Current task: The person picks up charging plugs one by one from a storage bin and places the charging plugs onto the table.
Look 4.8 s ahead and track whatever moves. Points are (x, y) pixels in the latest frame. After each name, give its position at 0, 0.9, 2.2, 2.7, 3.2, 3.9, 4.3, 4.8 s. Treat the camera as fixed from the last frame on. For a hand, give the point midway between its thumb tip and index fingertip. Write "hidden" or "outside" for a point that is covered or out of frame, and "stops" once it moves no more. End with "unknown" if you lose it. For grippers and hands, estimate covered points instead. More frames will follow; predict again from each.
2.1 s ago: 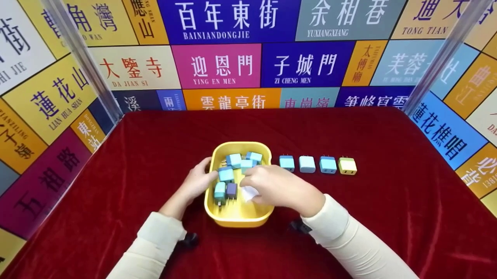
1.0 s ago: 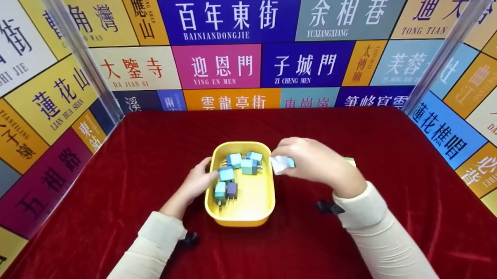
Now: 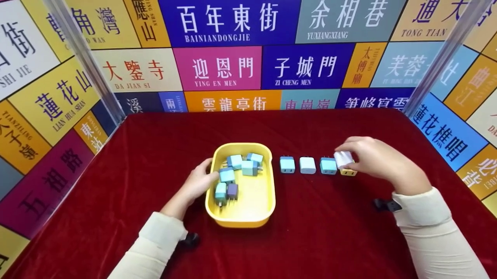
white charging plug: (343, 160) (368, 160) (366, 168) stops
right hand: (344, 158) (368, 159) (367, 165) (367, 165) (366, 164) (363, 155) (352, 156) (341, 159)

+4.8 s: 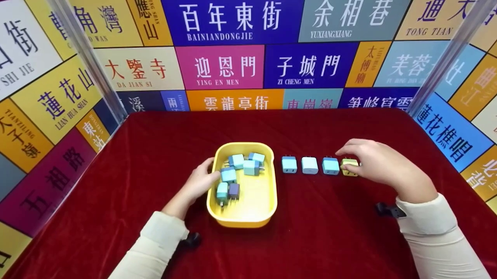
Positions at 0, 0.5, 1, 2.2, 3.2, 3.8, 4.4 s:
purple charging plug: (234, 190) (234, 190) (234, 190) (234, 194) (247, 191) stops
right hand: (344, 159) (330, 162) (296, 162) (243, 190) (251, 187) (255, 189) (255, 191)

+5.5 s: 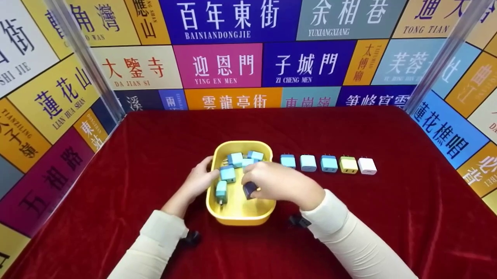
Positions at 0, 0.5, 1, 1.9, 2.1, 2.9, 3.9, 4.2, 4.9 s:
purple charging plug: (250, 189) (268, 172) (287, 167) (290, 177) stops
right hand: (254, 189) (270, 172) (289, 165) (295, 173) (294, 174) (294, 176) (293, 169) (293, 165) (280, 162)

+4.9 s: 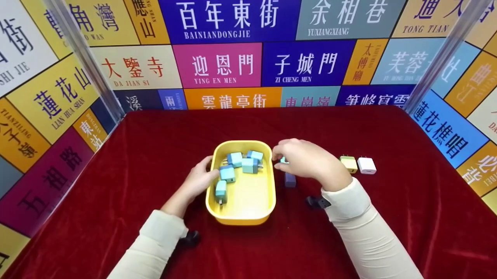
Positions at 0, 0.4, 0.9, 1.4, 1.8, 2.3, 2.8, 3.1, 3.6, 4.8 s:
mint green charging plug: (221, 190) (221, 190) (221, 190) (222, 195) (235, 194) (242, 192) (248, 190) (247, 191) (245, 191) (246, 194)
right hand: (280, 161) (269, 164) (240, 182) (231, 192) (240, 189) (248, 185) (251, 182) (254, 184) (248, 187) (252, 191)

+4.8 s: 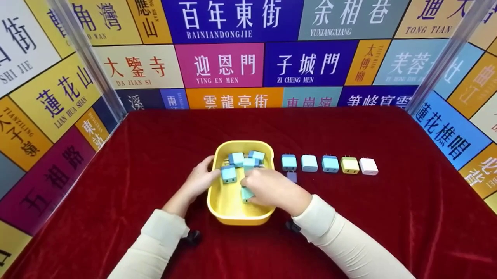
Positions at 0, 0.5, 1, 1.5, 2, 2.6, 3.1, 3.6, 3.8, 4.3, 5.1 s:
mint green charging plug: (247, 195) (249, 197) (249, 195) (252, 186) (256, 186) (273, 179) (287, 180) (299, 180) (303, 179) (311, 177) (313, 180)
right hand: (254, 191) (256, 193) (255, 191) (254, 184) (258, 184) (272, 176) (288, 176) (302, 176) (306, 175) (313, 173) (316, 176)

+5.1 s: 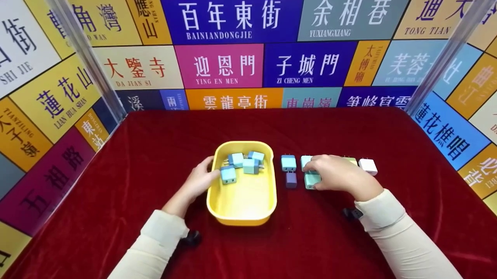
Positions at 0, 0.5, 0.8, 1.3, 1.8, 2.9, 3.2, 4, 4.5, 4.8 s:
right hand: (316, 177) (316, 178) (316, 179) (316, 179) (315, 180) (315, 180) (315, 180) (315, 180) (316, 170) (319, 167)

